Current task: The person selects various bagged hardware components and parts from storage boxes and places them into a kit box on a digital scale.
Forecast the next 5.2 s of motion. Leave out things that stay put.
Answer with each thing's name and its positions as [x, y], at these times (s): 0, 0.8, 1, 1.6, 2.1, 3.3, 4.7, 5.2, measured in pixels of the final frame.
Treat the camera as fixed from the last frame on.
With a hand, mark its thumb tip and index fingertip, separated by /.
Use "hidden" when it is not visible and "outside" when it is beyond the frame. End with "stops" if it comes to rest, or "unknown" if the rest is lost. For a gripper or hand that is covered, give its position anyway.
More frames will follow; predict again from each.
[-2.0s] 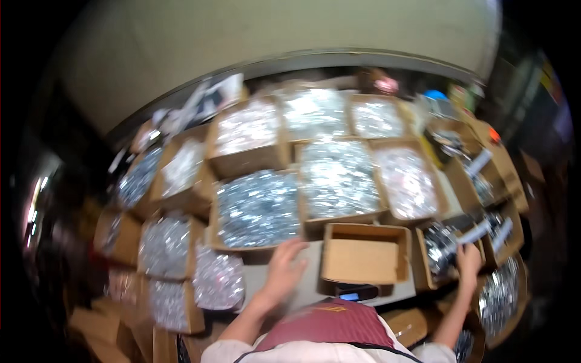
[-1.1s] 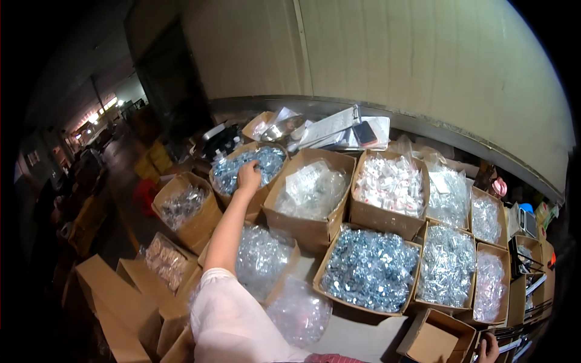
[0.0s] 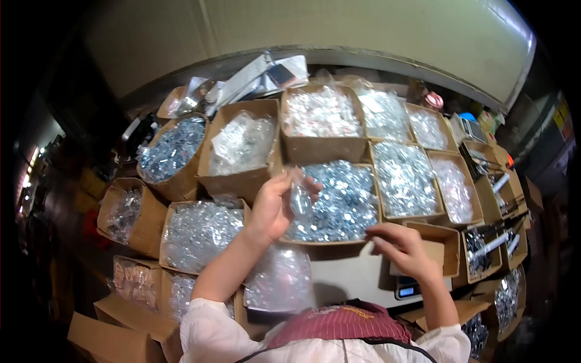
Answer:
clear bag of bluish metal plates: [300, 201] [361, 241] [363, 243] [362, 242] [366, 242] [363, 240] [420, 246] [420, 246]
clear bag of translucent parts: hidden hidden hidden hidden hidden hidden [243, 125] [414, 219]
left hand: [292, 172]/[302, 177] [370, 221]/[381, 225] [368, 223]/[379, 228] [372, 224]/[384, 232] [374, 226]/[385, 230] [368, 226]/[379, 231] [241, 129]/[235, 126] [388, 147]/[383, 146]
right hand: [376, 241]/[369, 233] [383, 263]/[377, 266] [385, 264]/[378, 267] [384, 267]/[389, 265] [388, 262]/[392, 264] [381, 257]/[384, 263] [469, 279]/[468, 275] [457, 292]/[461, 285]

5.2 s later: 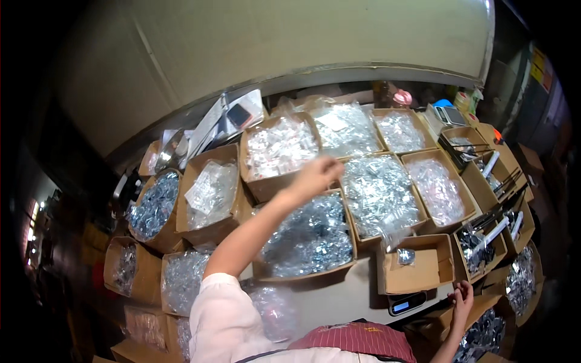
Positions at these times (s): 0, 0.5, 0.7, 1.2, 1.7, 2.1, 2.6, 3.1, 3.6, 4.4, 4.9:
clear bag of translucent parts: [393, 232] [394, 260] stops
small bag with white and red contents: hidden [334, 167] [390, 248] [402, 277] stops
clear bag of silver screws: hidden hidden hidden [325, 139] [369, 165] [430, 267] stops
small clear bag of tiny fittings: hidden hidden hidden hidden hidden hidden [397, 144] [418, 160] hidden hidden hidden
small zip bag of silver fasteners: hidden hidden hidden hidden hidden hidden hidden hidden [435, 185] [442, 184] [421, 278]
left hand: [342, 170]/[340, 168] [329, 154]/[335, 157] [374, 171]/[370, 170] [327, 146]/[322, 145] [381, 151]/[382, 157] [356, 211]/[341, 192] [364, 210]/[349, 190] stops
right hand: [459, 292]/[463, 283] [456, 316]/[456, 314] [457, 293]/[458, 288] [489, 272]/[487, 270] [463, 194]/[458, 192] [410, 152]/[407, 149] [395, 140]/[394, 139] [427, 156]/[420, 157] [433, 189]/[434, 175] [456, 175]/[452, 176] [401, 191]/[396, 174]

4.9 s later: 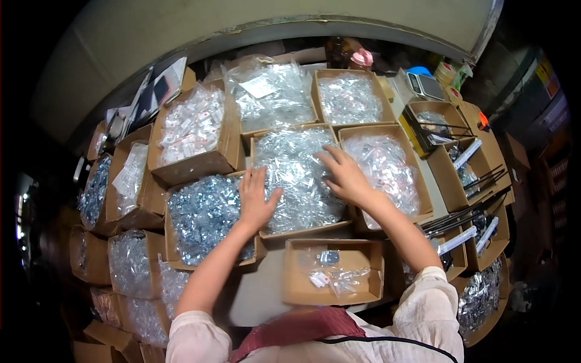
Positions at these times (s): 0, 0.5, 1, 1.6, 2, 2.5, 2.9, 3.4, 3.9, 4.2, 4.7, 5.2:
clear bag of silver bolts: hidden [318, 219] [312, 275] hidden hidden hidden hidden hidden hidden hidden hidden hidden
clear bag of bluish metal fittings: hidden hidden [227, 180] [318, 261] stops
red-striped zip bag of small metal parts: hidden hidden hidden hidden hidden [200, 254] [314, 253] [340, 265] hidden hidden hidden hidden
small clear bags of silver hardware: hidden hidden hidden hidden hidden hidden hidden [143, 250] [125, 303] [155, 303] [146, 307] [208, 283]
left hand: [279, 190]/[263, 168] [280, 192]/[267, 171] [241, 196]/[239, 188] [255, 265]/[258, 260] [200, 283]/[190, 274] [182, 267]/[182, 265] [257, 297]/[265, 269] [145, 260]/[136, 252] [114, 300]/[115, 299] [151, 306]/[151, 304] [143, 307]/[141, 302] [190, 286]/[196, 293]
right hand: [329, 177]/[321, 156] [319, 222]/[323, 215] [389, 278]/[384, 275] [382, 289]/[380, 285] [386, 286]/[382, 285] [389, 286]/[385, 283] [384, 283]/[381, 281] [393, 279]/[389, 275] [397, 275]/[395, 267] [396, 276]/[394, 267] [393, 277]/[392, 268] [386, 282]/[383, 275]

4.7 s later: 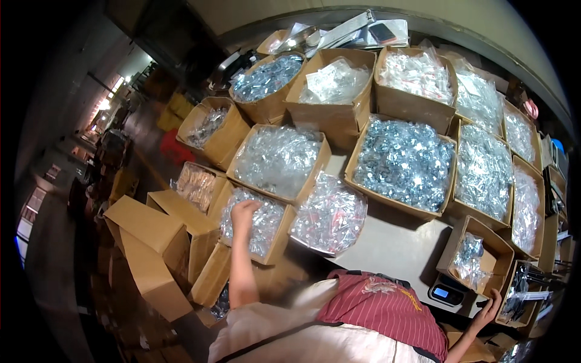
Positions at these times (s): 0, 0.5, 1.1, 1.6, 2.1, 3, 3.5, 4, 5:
small clear bags of silver hardware: [250, 208] [358, 218] [472, 256] hidden hidden hidden hidden hidden hidden
clear bag of wooden dowels: hidden hidden hidden [199, 180] [184, 180] [196, 151] [204, 133] [284, 145] [466, 245]
zip bag of dark metal parts: hidden hidden hidden hidden hidden hidden [200, 119] [306, 114] [498, 223]
left hand: [257, 205]/[256, 200] [377, 205]/[380, 215] [410, 188]/[415, 179] [208, 183]/[194, 181] [191, 175]/[188, 175] [220, 135]/[214, 136] [204, 111]/[205, 115] [288, 91]/[310, 109] [500, 209]/[499, 222]
right hand: [493, 299]/[496, 290] [491, 298]/[493, 290] [493, 299]/[497, 289] [496, 291]/[497, 285] [498, 287]/[500, 281] [490, 308]/[496, 299] [492, 299]/[495, 294] [488, 300]/[491, 294] [488, 296]/[488, 290]

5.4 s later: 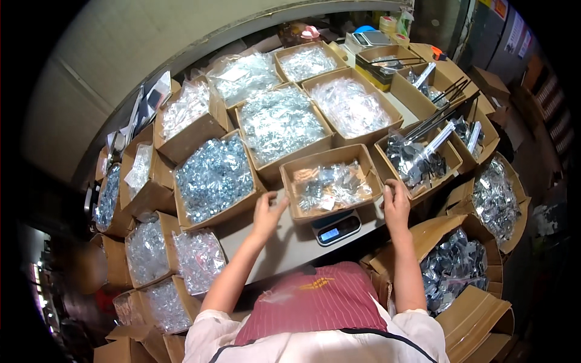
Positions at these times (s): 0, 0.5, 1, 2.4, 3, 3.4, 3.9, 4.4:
left hand: [286, 200]/[278, 195] [294, 221]/[302, 224] [271, 248]/[269, 236] [270, 258]/[267, 242] [295, 260]/[302, 256] [290, 264]/[297, 258] stops
right hand: [386, 190]/[387, 184] [374, 194]/[378, 185] [390, 210]/[388, 206] [378, 220]/[381, 218] [380, 225]/[383, 222] [447, 236]/[447, 229] [413, 273]/[433, 255] [423, 263]/[435, 247]

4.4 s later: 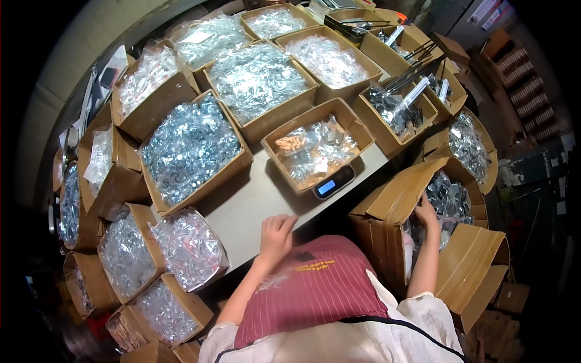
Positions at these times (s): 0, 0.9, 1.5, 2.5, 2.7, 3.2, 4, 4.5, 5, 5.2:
clear bag of bluish metal plates: hidden hidden hidden [312, 130] [311, 129] [317, 139] [353, 186] [357, 190] stops
left hand: [287, 229]/[295, 218] [284, 130]/[287, 123] [302, 144]/[306, 139] [314, 133]/[313, 124] [317, 136]/[317, 125] [312, 129]/[316, 133] [352, 181]/[353, 177] [353, 191]/[356, 184] stops
right hand: [412, 208]/[420, 192] [404, 199]/[416, 196] [404, 213]/[409, 206] [404, 202]/[414, 201] [404, 202]/[413, 201] [408, 211]/[417, 203] [369, 184]/[359, 167] [369, 199]/[364, 171] stops

